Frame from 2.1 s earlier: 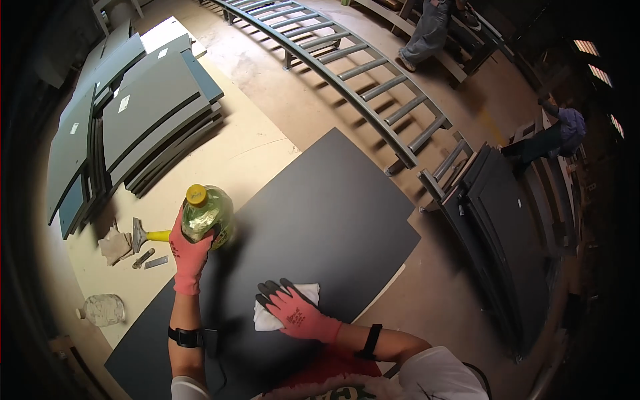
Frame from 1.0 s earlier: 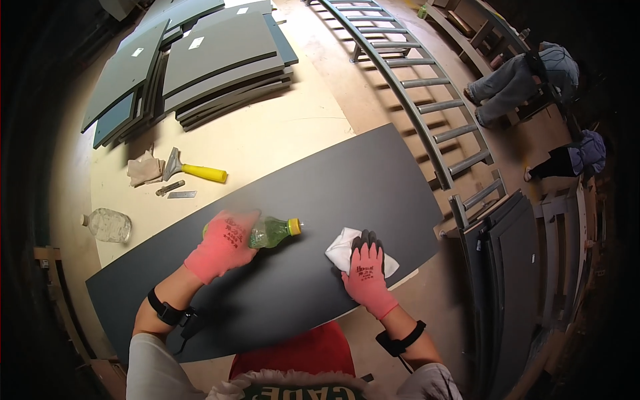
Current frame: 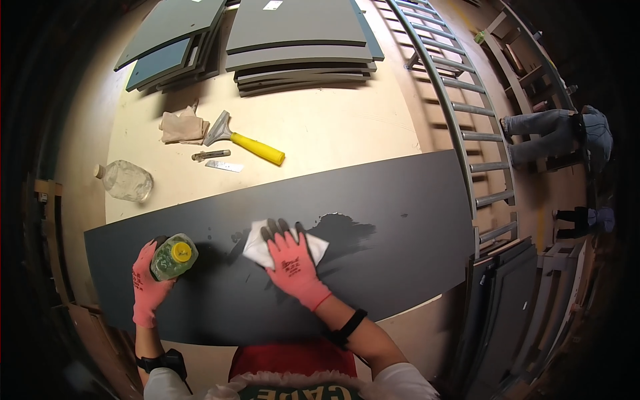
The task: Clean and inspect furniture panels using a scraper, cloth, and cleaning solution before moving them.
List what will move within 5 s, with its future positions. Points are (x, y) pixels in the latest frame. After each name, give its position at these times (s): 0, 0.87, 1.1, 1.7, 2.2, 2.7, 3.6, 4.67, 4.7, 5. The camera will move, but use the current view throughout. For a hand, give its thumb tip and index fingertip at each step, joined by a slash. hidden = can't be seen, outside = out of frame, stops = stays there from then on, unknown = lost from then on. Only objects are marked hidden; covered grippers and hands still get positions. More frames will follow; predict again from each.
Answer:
green plastic bottle with yellow cap: (174, 257) (238, 220) (264, 219) (275, 208) (265, 201) (266, 205) (269, 210) (269, 188) (271, 189) (312, 204)
white wiping cloth: (281, 246) (463, 165) (382, 189) (458, 245) (445, 260) (458, 246) (431, 183) (387, 296) (361, 304) (425, 236)
left hand: (177, 275)/(165, 242) (226, 231)/(214, 213) (260, 233)/(243, 202) (270, 226)/(259, 203) (268, 221)/(259, 207) (269, 228)/(260, 214) (275, 232)/(267, 226) (276, 210)/(263, 190) (274, 212)/(260, 192) (314, 229)/(299, 190)
right hand: (269, 269)/(271, 242) (443, 157)/(457, 153) (365, 197)/(379, 175) (441, 245)/(458, 239) (431, 254)/(448, 255) (443, 241)/(460, 239) (412, 181)/(428, 169) (373, 309)/(388, 294) (340, 320)/(354, 300) (408, 249)/(423, 231)

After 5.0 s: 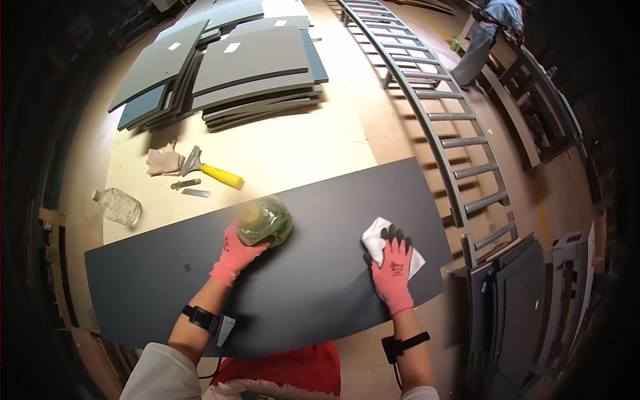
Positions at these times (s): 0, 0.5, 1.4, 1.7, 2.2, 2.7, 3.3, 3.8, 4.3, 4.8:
green plastic bottle with yellow cap: (264, 222) (174, 308) (146, 298) (127, 297) (111, 304) (100, 332) (99, 334) (106, 352) (101, 353) (97, 344)
white wiping cloth: (390, 247) (215, 234) (317, 212) (173, 310) (207, 235) (92, 267) (115, 318) (112, 288) (129, 337) (99, 268)
left hand: (268, 245)/(253, 211) (180, 323)/(167, 311) (143, 309)/(136, 298) (127, 305)/(121, 294) (111, 313)/(108, 306) (100, 338)/(97, 336) (100, 340)/(99, 340) (108, 357)/(106, 357) (104, 357)/(100, 356) (99, 346)/(93, 341)
right hand: (373, 261)/(387, 242) (206, 252)/(204, 226) (303, 213)/(319, 198) (158, 325)/(153, 307) (200, 247)/(206, 226) (90, 275)/(86, 262) (121, 333)/(113, 323) (119, 303)/(111, 290) (135, 349)/(128, 343) (102, 280)/(96, 266)

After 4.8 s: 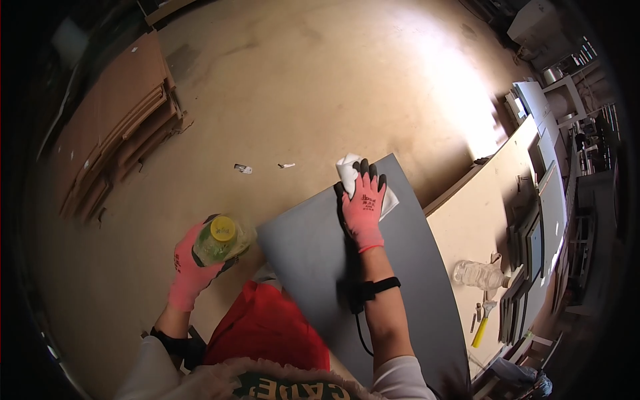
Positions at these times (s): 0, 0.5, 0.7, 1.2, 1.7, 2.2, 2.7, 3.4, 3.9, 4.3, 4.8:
green plastic bottle with yellow cap: (222, 241) (232, 216) (240, 216) (271, 233) (329, 266) (315, 233) (266, 150) (216, 158) (218, 169) (214, 162) (238, 160)
white wiping cloth: (364, 187) (382, 206) (376, 262) (360, 330) (374, 347) (394, 345) (374, 256) (299, 210) (374, 185) (308, 288) (275, 244)
left hand: (226, 254)/(212, 220) (232, 233)/(221, 197) (238, 229)/(232, 193) (263, 243)/(263, 217) (315, 273)/(337, 255) (298, 237)/(314, 221) (250, 157)/(267, 132) (210, 171)/(214, 142) (210, 184)/(214, 153) (205, 178)/(212, 147) (230, 174)/(235, 142)
right hand: (343, 192)/(359, 173) (360, 205)/(381, 195) (351, 262)/(376, 254) (337, 326)/(360, 324) (365, 336)/(381, 343) (388, 336)/(402, 339) (352, 251)/(375, 249) (274, 221)/(290, 200) (348, 182)/(368, 173) (281, 299)/(305, 282) (249, 253)/(264, 233)

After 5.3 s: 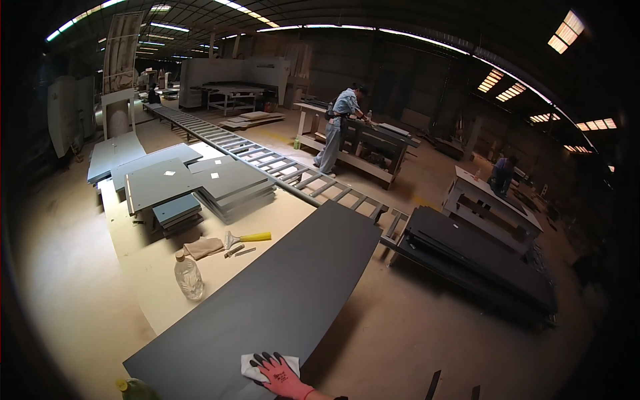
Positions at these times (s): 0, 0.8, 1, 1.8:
green plastic bottle with yellow cap: (137, 391) (225, 380) (251, 358) (266, 281)
white wiping cloth: (269, 368) (245, 370) (310, 294) (270, 342)
left hand: outside/(133, 396) (231, 390)/(203, 376) (256, 366)/(234, 354) (272, 284)/(253, 281)
right hand: (265, 381)/(258, 366) (234, 394)/(221, 378) (303, 307)/(301, 292) (273, 355)/(257, 346)

